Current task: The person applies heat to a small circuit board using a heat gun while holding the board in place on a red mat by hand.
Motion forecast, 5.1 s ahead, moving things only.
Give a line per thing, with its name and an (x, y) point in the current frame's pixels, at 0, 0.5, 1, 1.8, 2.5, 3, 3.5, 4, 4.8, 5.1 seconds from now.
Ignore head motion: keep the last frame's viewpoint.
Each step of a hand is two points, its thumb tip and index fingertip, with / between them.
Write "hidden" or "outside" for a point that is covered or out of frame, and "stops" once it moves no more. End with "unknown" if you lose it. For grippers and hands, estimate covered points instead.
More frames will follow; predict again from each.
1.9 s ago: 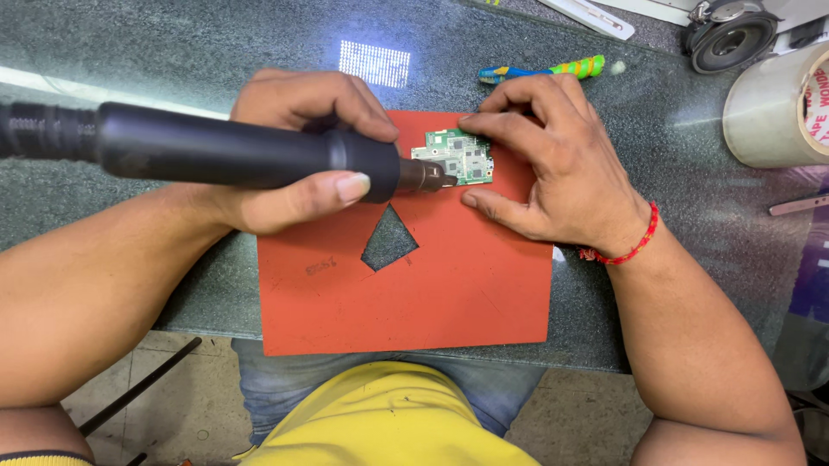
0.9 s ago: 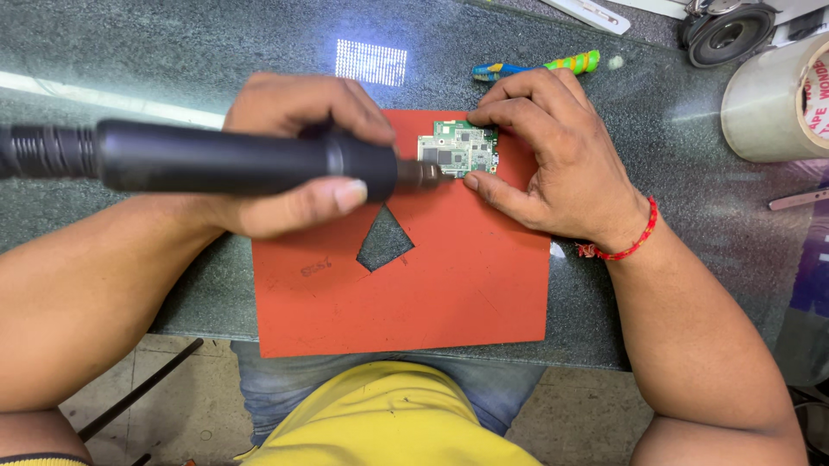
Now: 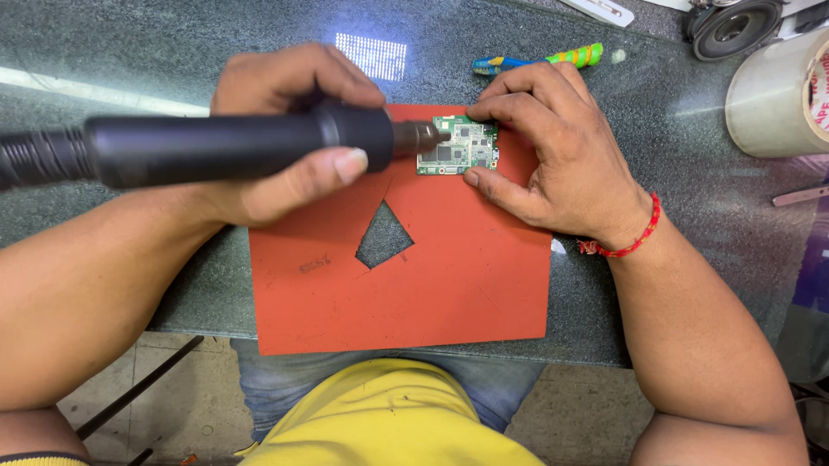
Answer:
black heat gun: (256, 145) (247, 140) (250, 154) (257, 160) (252, 167) (258, 178) (252, 173) (248, 166) (242, 176) (250, 162)
left hand: (354, 189)/(365, 131) (350, 180)/(363, 122) (352, 177)/(358, 120) (357, 177)/(357, 121) (352, 185)/(358, 128) (356, 201)/(367, 141) (359, 187)/(353, 129) (346, 182)/(352, 126) (345, 184)/(341, 133) (351, 179)/(358, 129)

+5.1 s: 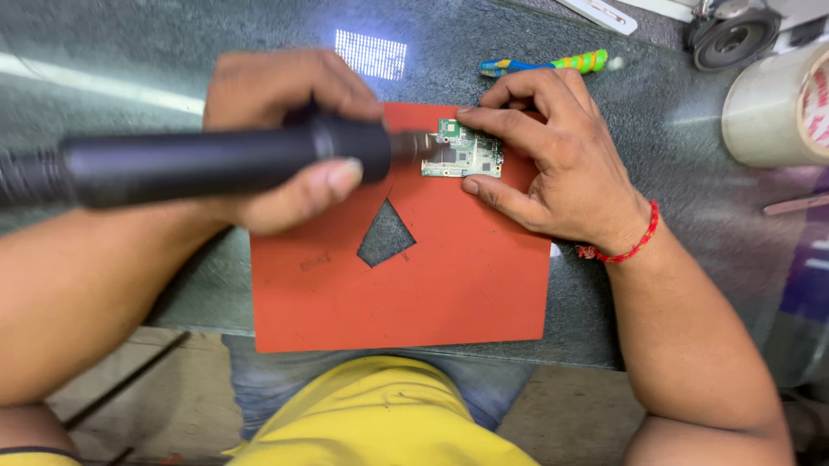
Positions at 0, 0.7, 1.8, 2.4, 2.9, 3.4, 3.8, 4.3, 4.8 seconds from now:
black heat gun: (244, 160) (266, 138) (252, 159) (255, 129) (250, 130) (246, 127) (249, 128) (258, 121) (256, 123)
left hand: (347, 178)/(354, 126) (365, 176)/(376, 129) (358, 186)/(366, 141) (359, 175)/(373, 128) (355, 176)/(366, 133) (352, 146)/(355, 102) (357, 152)/(358, 107) (364, 150)/(367, 97) (361, 152)/(366, 100)

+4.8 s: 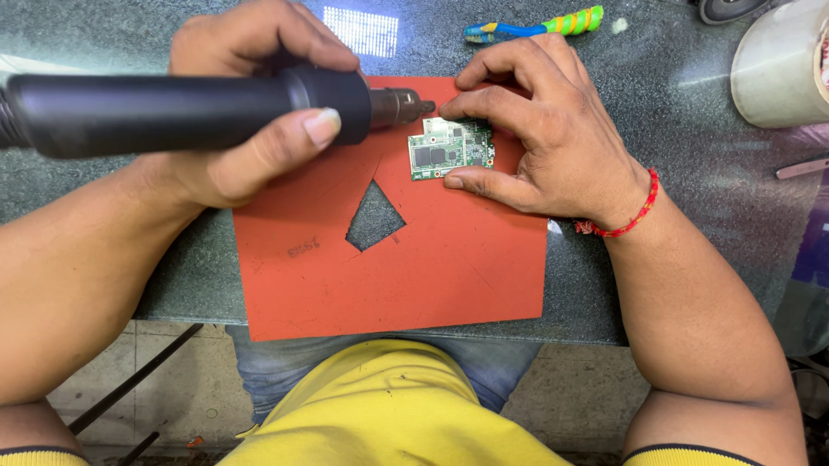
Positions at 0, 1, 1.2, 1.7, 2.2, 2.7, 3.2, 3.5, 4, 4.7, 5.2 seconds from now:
black heat gun: (210, 113) (214, 114) (206, 119) (213, 124) (203, 123) (213, 127) (211, 128) (201, 112) (193, 105) (201, 104) (207, 97)
left hand: (329, 144)/(336, 86) (333, 145)/(340, 83) (329, 133)/(332, 81) (328, 135)/(333, 78) (320, 128)/(330, 70) (323, 131)/(332, 76) (325, 134)/(333, 76) (324, 129)/(332, 73) (313, 117)/(329, 67) (317, 115)/(328, 68) (323, 114)/(335, 63)

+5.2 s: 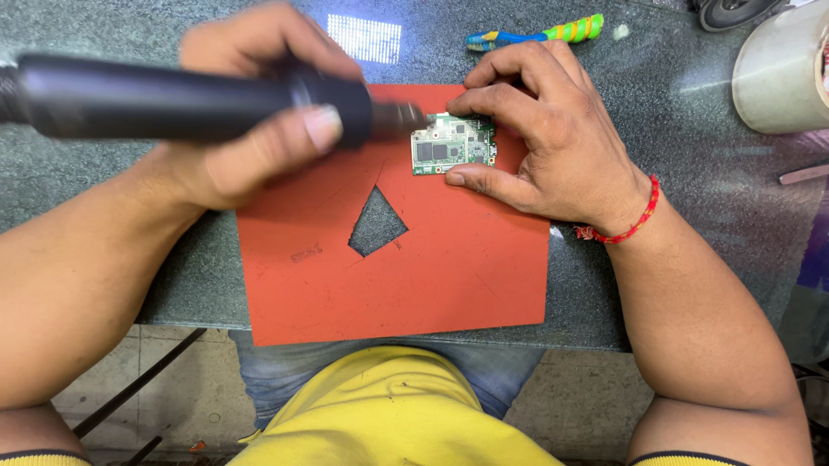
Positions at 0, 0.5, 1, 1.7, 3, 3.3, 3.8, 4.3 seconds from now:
black heat gun: (212, 106) (194, 83) (195, 83) (201, 115) (198, 105) (209, 93) (211, 75) (222, 83)
left hand: (324, 121)/(337, 73) (321, 115)/(335, 70) (324, 116)/(336, 71) (321, 131)/(326, 83) (323, 129)/(330, 73) (329, 123)/(340, 71) (323, 130)/(336, 80) (332, 141)/(339, 85)
right hand: (450, 185)/(461, 112) (451, 183)/(463, 110) (451, 183)/(464, 108) (450, 182)/(460, 111) (447, 181)/(456, 107) (455, 178)/(463, 109) (458, 168)/(456, 94) (450, 163)/(451, 88)

